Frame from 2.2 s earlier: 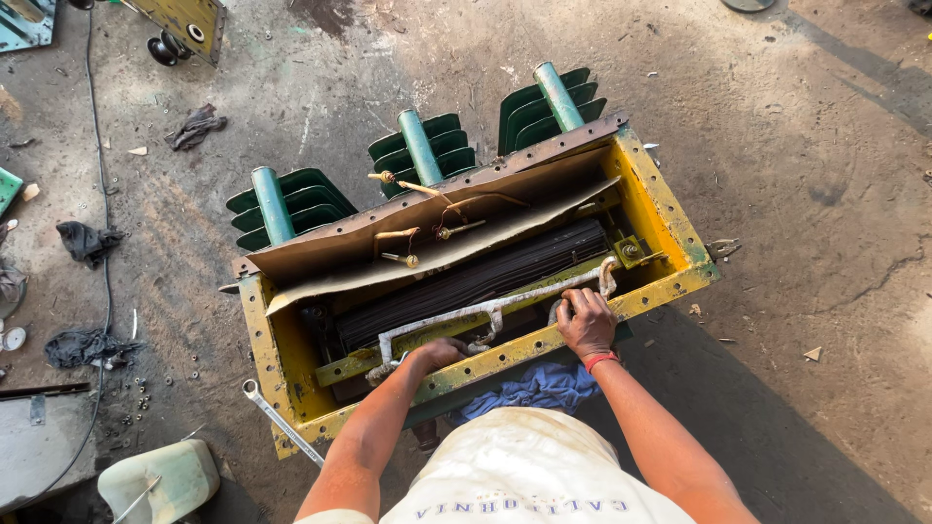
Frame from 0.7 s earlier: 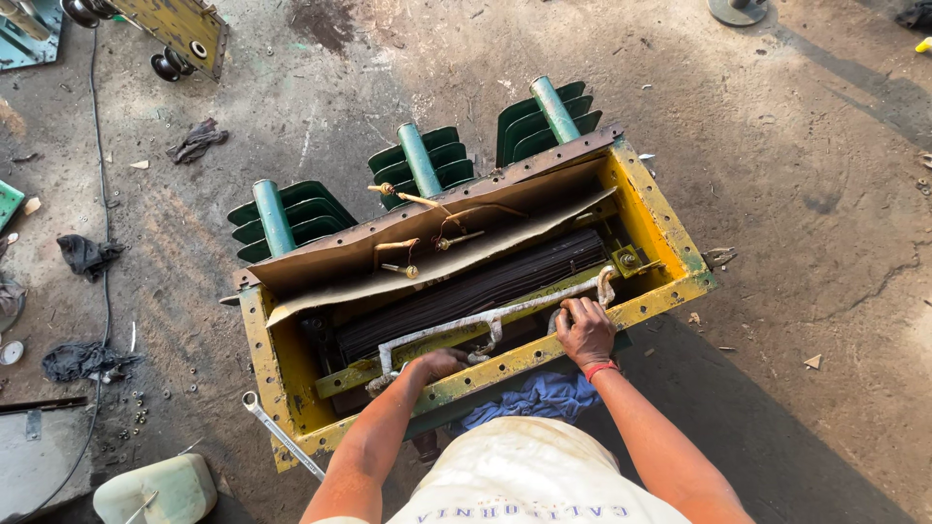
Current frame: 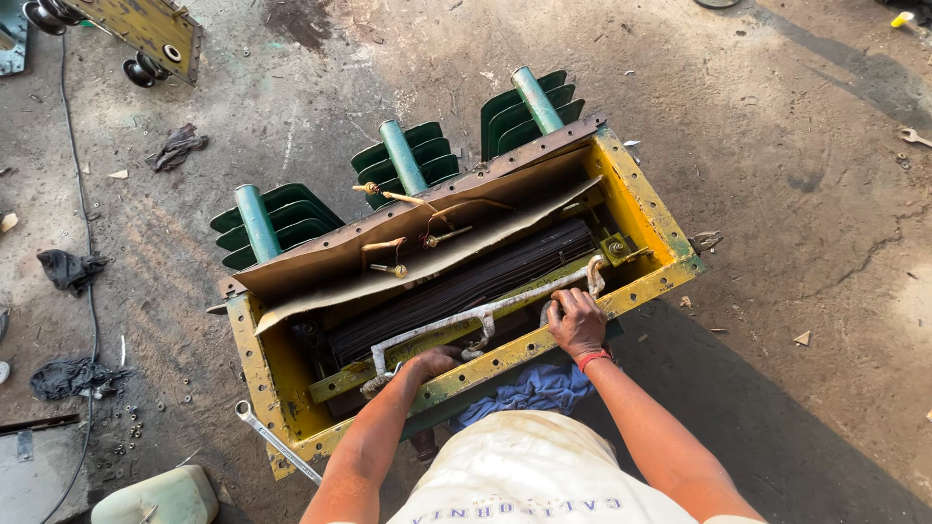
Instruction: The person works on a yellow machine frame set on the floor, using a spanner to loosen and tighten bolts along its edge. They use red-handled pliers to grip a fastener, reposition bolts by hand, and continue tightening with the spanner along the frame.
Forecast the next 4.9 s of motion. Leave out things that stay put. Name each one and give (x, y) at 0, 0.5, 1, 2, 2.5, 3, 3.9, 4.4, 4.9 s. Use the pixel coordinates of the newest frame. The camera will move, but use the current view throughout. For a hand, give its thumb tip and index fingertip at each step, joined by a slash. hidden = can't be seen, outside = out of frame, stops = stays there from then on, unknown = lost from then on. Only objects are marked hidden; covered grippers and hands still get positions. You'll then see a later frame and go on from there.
long silver spanner: (280, 444) (280, 444) (280, 444) (280, 444) (280, 444) (280, 444) (280, 444) (280, 444) (292, 460)
left hand: (469, 371)/(467, 351) (472, 373)/(476, 357) (477, 370)/(484, 359) (478, 370)/(477, 353) (476, 367)/(480, 357) (476, 369)/(479, 361) (475, 366)/(472, 361) (364, 418)/(340, 419) (347, 474)/(358, 485)
right hand: (554, 301)/(555, 297) (516, 318)/(522, 314) (469, 353)/(475, 350) (457, 358)/(464, 356) (458, 354)/(468, 357) (460, 355)/(466, 358) (455, 354)/(466, 354) (481, 355)/(479, 354) (481, 340)/(477, 340)

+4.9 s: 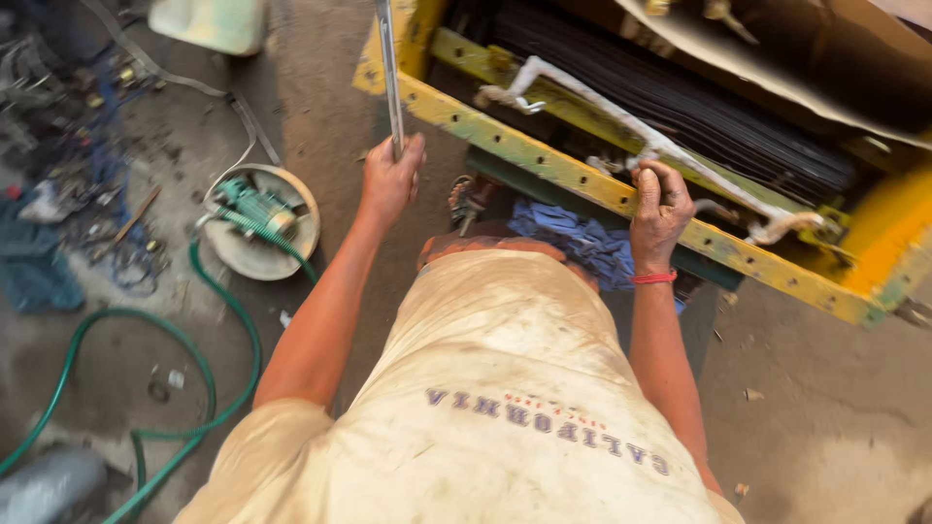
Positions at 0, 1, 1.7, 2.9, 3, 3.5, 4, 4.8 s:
long silver spanner: (392, 80) (654, 186) (624, 165) (577, 140) (579, 152) (619, 175) (656, 196) (652, 196)
left hand: (420, 143)/(419, 160) (562, 184)/(572, 187) (584, 205)/(596, 204) (572, 206)/(582, 212) (573, 210)/(579, 211) (568, 209)/(582, 211) (579, 204)/(583, 205) (581, 202)/(584, 204)
right hand: (651, 167)/(644, 161) (728, 168)/(698, 193) (669, 149)/(652, 179) (561, 132)/(559, 141) (562, 135)/(559, 165) (609, 143)/(595, 177) (753, 189)/(723, 219) (762, 189)/(730, 220)

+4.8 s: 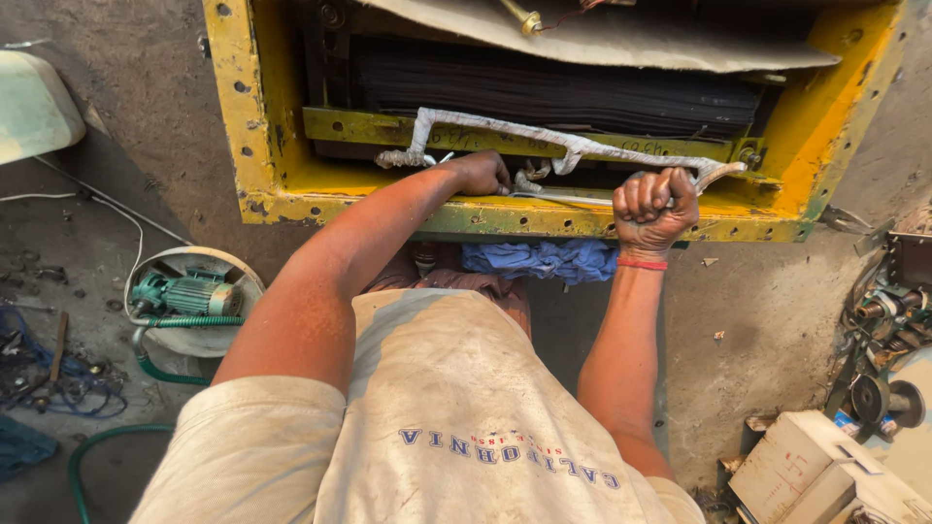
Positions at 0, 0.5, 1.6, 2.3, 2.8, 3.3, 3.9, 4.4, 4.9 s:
long silver spanner: (585, 201) (588, 217) (556, 233) (573, 205) (527, 193) (589, 210) (474, 196) (595, 225) (484, 192)
left hand: (511, 195)/(514, 193) (503, 221)/(507, 227) (510, 255)/(516, 254) (509, 248)/(515, 247) (506, 249)/(511, 249) (508, 246)/(516, 246) (511, 246)/(512, 244) (508, 246)/(510, 246) (504, 231)/(503, 235)
right hand: (684, 166)/(663, 202) (701, 210)/(658, 237) (627, 260)/(606, 290) (632, 208)/(636, 225) (531, 212)/(543, 238) (689, 192)/(671, 232) (431, 231)/(438, 234) (675, 218)/(670, 219) (450, 218)/(451, 218)

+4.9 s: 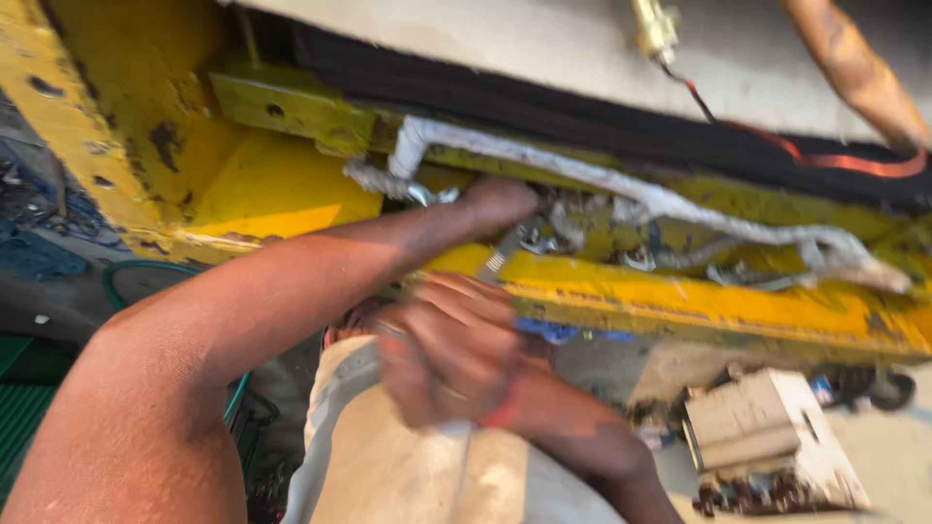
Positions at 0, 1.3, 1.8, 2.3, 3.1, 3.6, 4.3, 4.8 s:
long silver spanner: (489, 272) (545, 304) (544, 293) (525, 288) (608, 313) (643, 298) (495, 258) (619, 312)
left hand: (536, 195)/(535, 194) (540, 216)/(539, 213) (538, 207)/(545, 203) (539, 212)/(539, 208) (541, 214)/(542, 213) (538, 212)/(542, 208) (549, 209)/(546, 205) (541, 213)/(539, 212)
right hand: (427, 312)/(427, 311) (618, 308)/(645, 323) (560, 386)/(559, 384) (489, 317)/(483, 325) (708, 375)/(672, 393) (830, 350)/(757, 381) (421, 305)/(431, 316) (742, 359)/(751, 368)

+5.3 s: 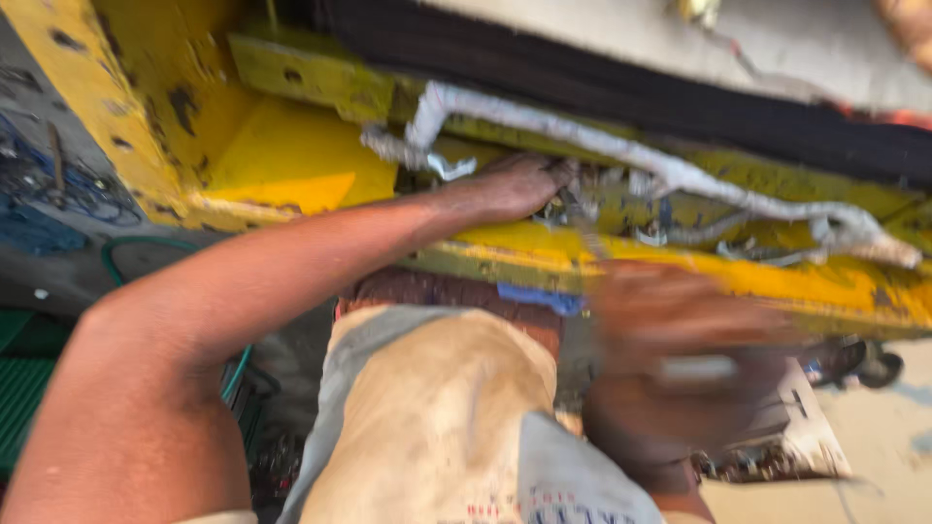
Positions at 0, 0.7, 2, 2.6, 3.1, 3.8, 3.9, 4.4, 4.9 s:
long silver spanner: (601, 259) (611, 386) (624, 283) (627, 281) (647, 284) (506, 243) (505, 240) (621, 293) (623, 272)
left hand: (576, 173)/(562, 177) (594, 395)/(569, 393) (540, 175)/(545, 173) (568, 192)/(567, 180) (562, 195)/(555, 187) (567, 198)/(560, 196) (577, 195)/(570, 188) (566, 208)/(555, 205) (568, 178)/(563, 170)
right hand: (718, 340)/(654, 343) (571, 324)/(589, 306) (670, 388)/(650, 361) (722, 350)/(678, 350) (762, 337)/(705, 357) (426, 297)/(451, 319) (448, 327)/(464, 336) (754, 370)/(703, 385) (747, 321)/(718, 341)

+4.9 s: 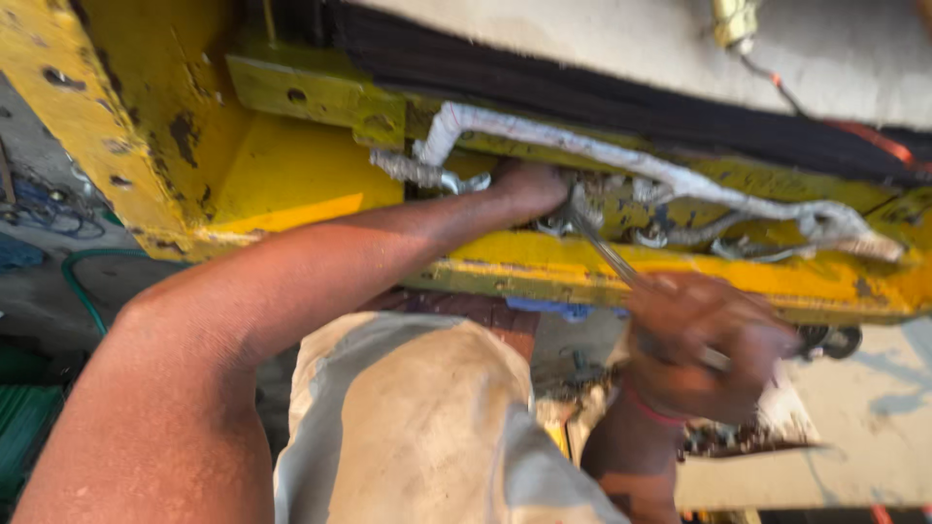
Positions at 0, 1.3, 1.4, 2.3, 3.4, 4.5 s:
long silver spanner: (629, 277) (618, 296) (535, 258) (496, 231) (656, 279) (633, 284)
left hand: (557, 175)/(551, 167) (553, 195)/(544, 188) (554, 193)/(544, 188) (555, 192)/(544, 185) (553, 201)/(546, 190) (547, 201)/(540, 188)
right hand: (753, 321)/(726, 341) (697, 325)/(665, 332) (510, 281)/(510, 275) (433, 263)/(442, 268) (822, 329)/(739, 354) (770, 309)/(782, 339)

